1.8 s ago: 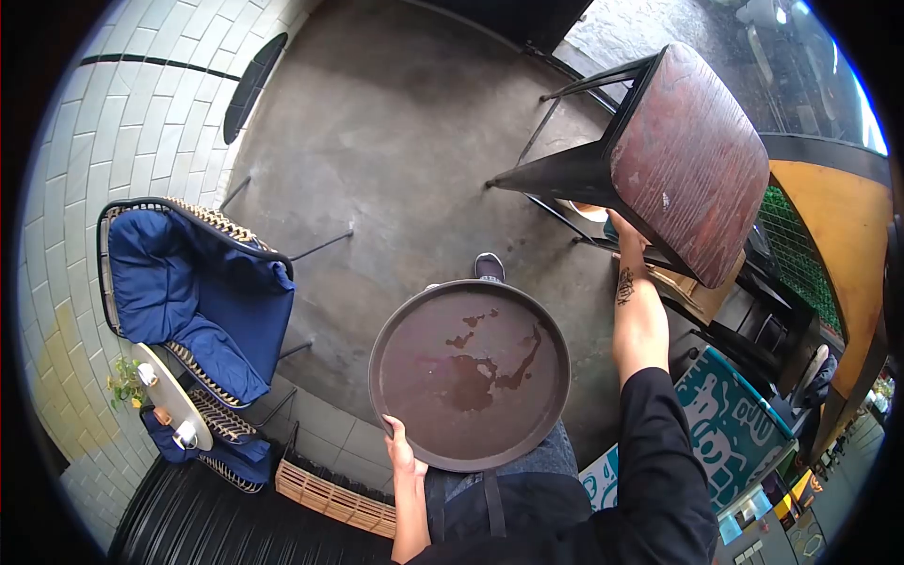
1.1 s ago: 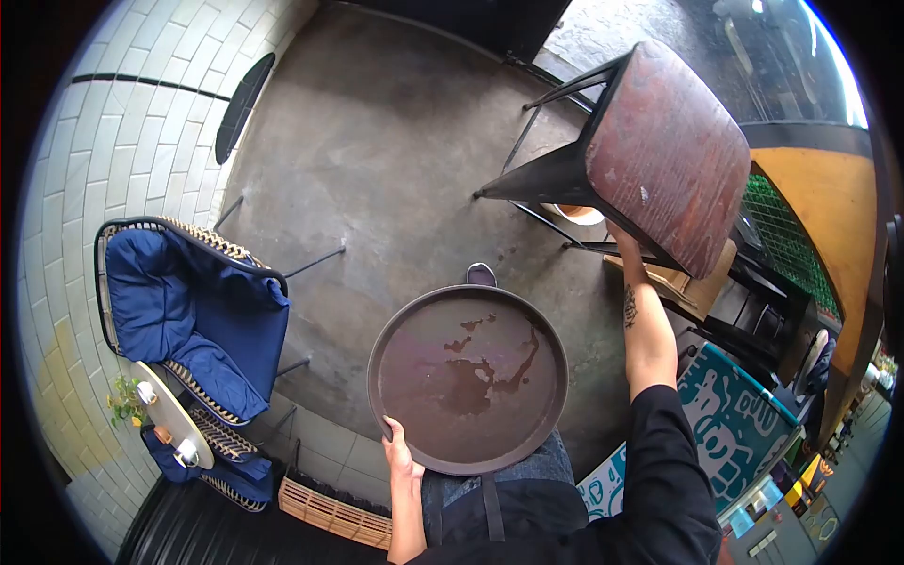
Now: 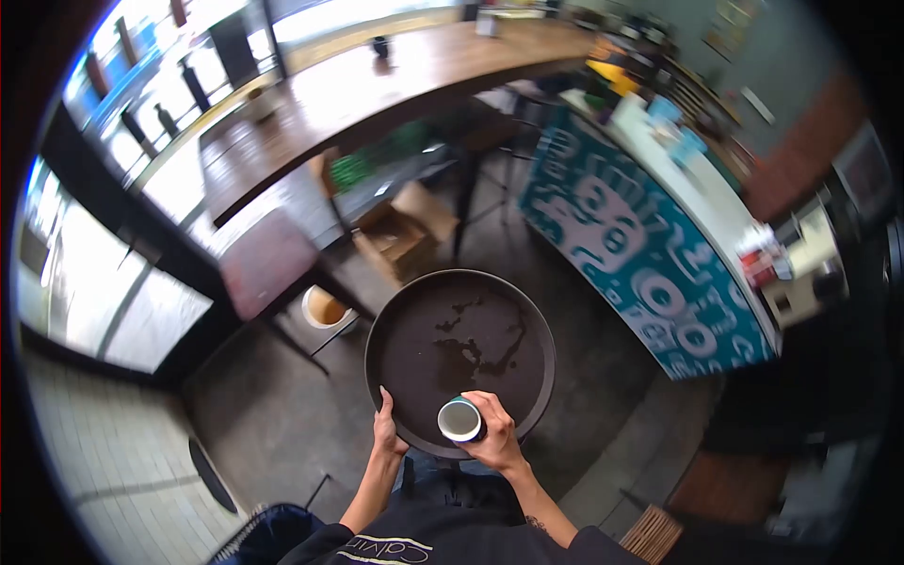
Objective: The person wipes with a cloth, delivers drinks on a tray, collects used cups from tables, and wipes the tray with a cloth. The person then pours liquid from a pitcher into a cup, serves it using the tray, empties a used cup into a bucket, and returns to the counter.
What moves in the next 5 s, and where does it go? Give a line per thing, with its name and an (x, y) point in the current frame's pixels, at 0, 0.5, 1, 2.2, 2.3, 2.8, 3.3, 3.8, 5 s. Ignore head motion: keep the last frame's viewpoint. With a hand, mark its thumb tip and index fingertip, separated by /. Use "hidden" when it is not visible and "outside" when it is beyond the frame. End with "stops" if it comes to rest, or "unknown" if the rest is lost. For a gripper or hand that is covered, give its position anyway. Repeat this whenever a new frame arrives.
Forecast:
round brown serving tray: (460, 363) (706, 419) (768, 421) (818, 380) (823, 370) (816, 319) (808, 266) (791, 227) (737, 149)
teal cup with white inside: (459, 420) (684, 444) (720, 440) (792, 396) (798, 386) (801, 339) (797, 285) (781, 247) (730, 169)
left hand: (382, 391)/(400, 386) (624, 397)/(626, 404) (725, 387)/(720, 398) (795, 361)/(789, 366) (800, 354)/(795, 359) (794, 311)/(793, 317) (791, 267)/(789, 271) (773, 236)/(769, 240) (717, 154)/(714, 160)
right hand: (456, 433)/(465, 395) (672, 454)/(696, 433) (756, 459)/(759, 462) (799, 414)/(795, 419) (807, 402)/(800, 408) (810, 346)/(807, 352) (800, 283)/(798, 283) (784, 242)/(781, 243) (737, 170)/(735, 171)

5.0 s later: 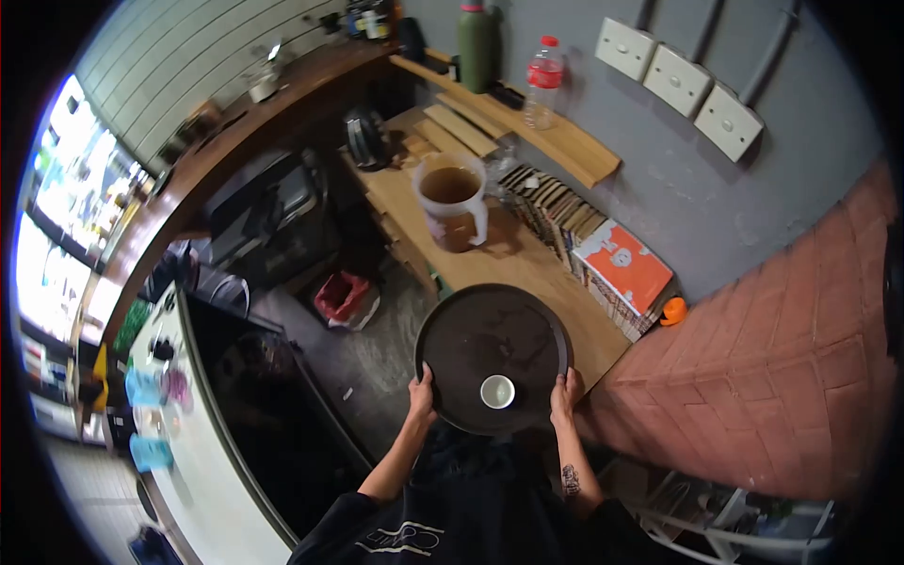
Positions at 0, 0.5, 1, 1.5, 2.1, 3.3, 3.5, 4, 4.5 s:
round brown serving tray: (493, 359) (522, 341) (539, 328) stops
teal cup with white inside: (497, 391) (520, 378) (547, 353) (485, 349) (229, 480) (213, 532) stops
left hand: (424, 362)/(437, 366) (461, 338)/(468, 346) (478, 329)/(470, 341) (408, 393)/(403, 378) (235, 488)/(213, 481) (197, 528)/(193, 548) (170, 532)/(170, 538) (217, 361)/(221, 356) (235, 296)/(240, 294)
right hand: (559, 374)/(565, 367) (571, 374)/(583, 360) (531, 359)/(556, 336) (471, 361)/(485, 337) (233, 497)/(209, 475) (212, 460)/(215, 462) (208, 439)/(212, 443) (256, 308)/(257, 315) (279, 226)/(285, 226)

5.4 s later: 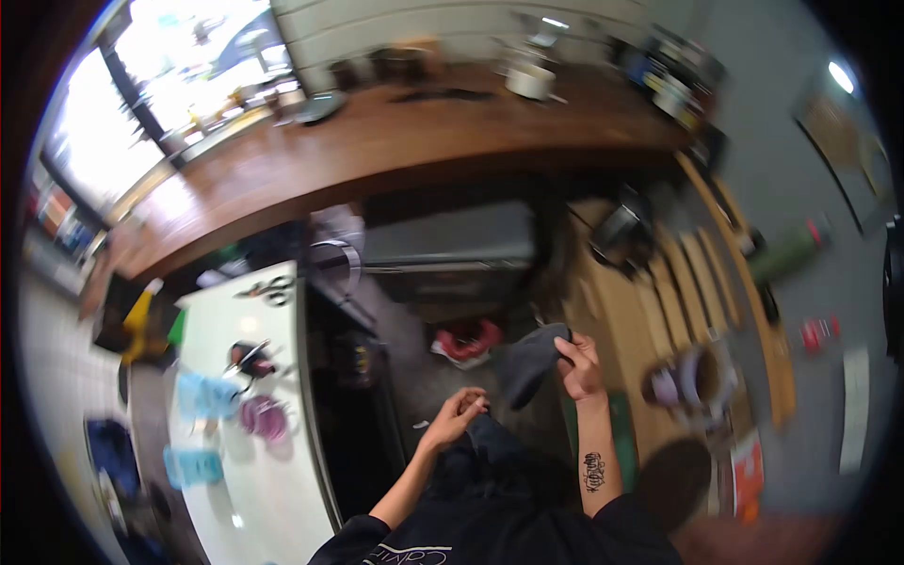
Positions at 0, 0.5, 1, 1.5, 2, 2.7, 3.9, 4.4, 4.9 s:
grey and olive green cloth: (531, 363) (670, 548) (680, 525) (677, 506) (692, 490) (710, 470) (698, 490) (678, 490) (687, 483)
left hand: (481, 402)/(485, 393) (597, 510)/(595, 507) (643, 469)/(637, 456) (659, 457)/(661, 446) stops
right hand: (558, 343)/(552, 338) (667, 560)/outside (684, 520)/(674, 530) (672, 491)/(682, 488) (694, 469)/(701, 467) (698, 467)/(704, 457) (672, 495)/(681, 480) (660, 501)/(670, 488) (677, 499)/(686, 482)

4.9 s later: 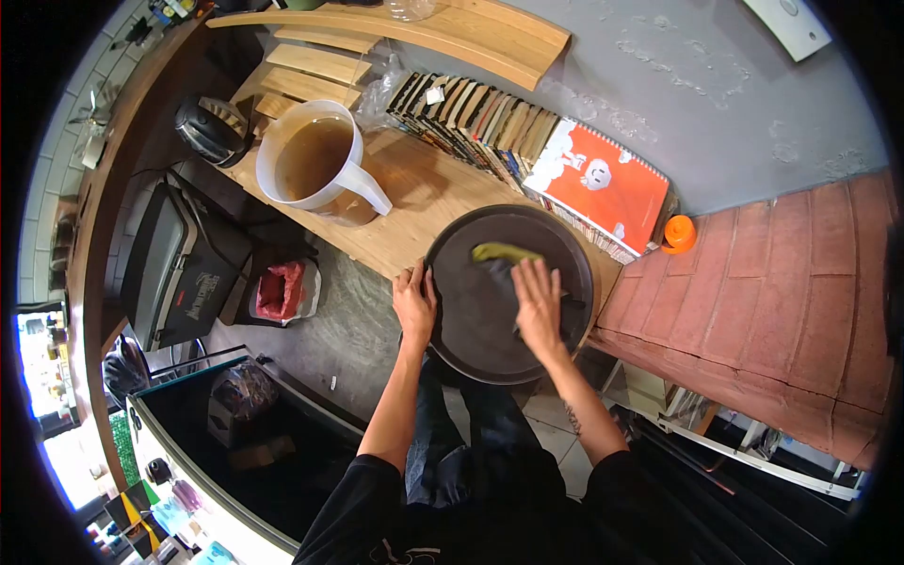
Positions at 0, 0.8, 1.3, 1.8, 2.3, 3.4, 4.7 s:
round brown serving tray: (508, 294) (509, 290) (508, 290) (508, 291) (508, 291) (500, 273) (500, 273)
grey and olive green cloth: (514, 271) (461, 294) (530, 242) (504, 311) (493, 286) (541, 315) (154, 249)
left hand: (428, 273)/(422, 258) (423, 269)/(421, 258) (423, 269)/(421, 258) (423, 269)/(421, 256) (421, 269)/(419, 259) (435, 368)/(431, 353) (190, 372)/(201, 360)
right hand: (530, 297)/(518, 268) (460, 331)/(444, 314) (532, 261)/(525, 235) (498, 340)/(489, 314) (464, 284)/(458, 257) (524, 349)/(523, 330) (156, 304)/(158, 291)

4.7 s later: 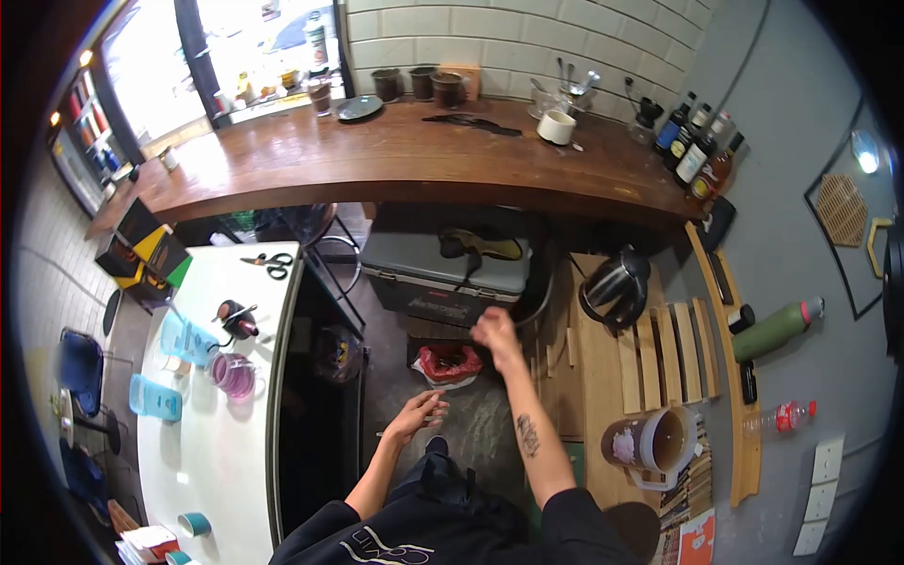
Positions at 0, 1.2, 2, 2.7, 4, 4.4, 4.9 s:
round brown serving tray: (629, 531) (617, 554) (604, 555) (467, 542) outside (491, 537) (582, 542)
left hand: (438, 395)/(445, 393) (579, 532)/(584, 517) (589, 556)/(590, 551) (407, 559)/(408, 553) (427, 533)/(442, 527) (409, 515)/(421, 509) (544, 516)/(537, 520)
right hand: (478, 320)/(485, 310) outside outside (538, 548)/(540, 563) outside (551, 556)/(555, 560) outside

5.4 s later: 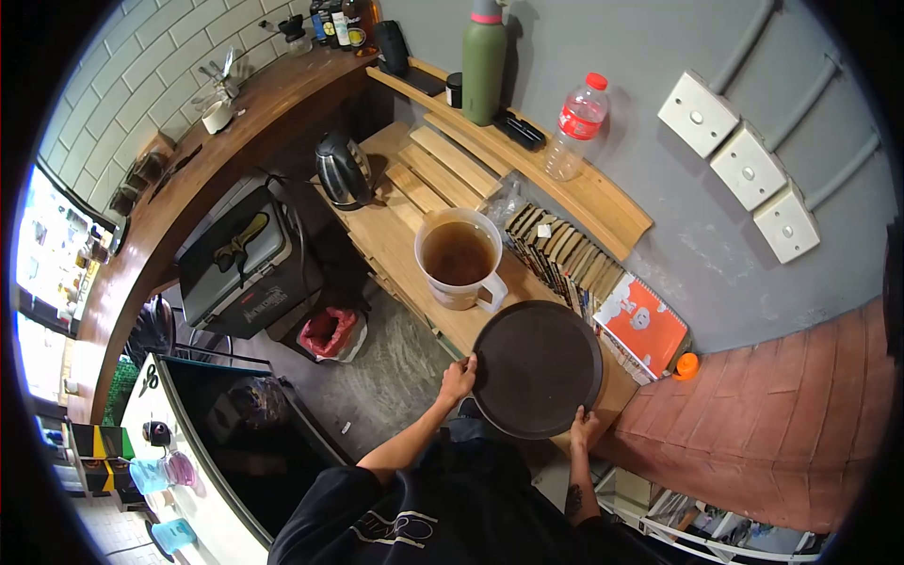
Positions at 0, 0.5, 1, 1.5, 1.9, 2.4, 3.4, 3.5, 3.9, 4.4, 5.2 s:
teal cup with white inside: outside outside outside outside outside outside outside outside (228, 561) (210, 540) (208, 537)
small glass pitcher of purple drink: (178, 468) (178, 468) (178, 468) (178, 468) (178, 468) (181, 477) (187, 491) (189, 496) stops
left hand: (470, 357)/(467, 362) (367, 365)/(374, 371) (212, 450)/(225, 446) (208, 506)/(211, 501) (212, 534)/(212, 529) outside outside outside (217, 556)/outside (199, 534)/(197, 544) (200, 532)/(195, 541)
right hand: (581, 405)/(581, 419) (479, 365)/(486, 361) (237, 441)/(236, 436) (171, 457)/(165, 452) (170, 455)/(165, 453) (176, 475)/(172, 474) (178, 482)/(174, 484) (178, 485)/(175, 489) (178, 488)/(177, 490) stops

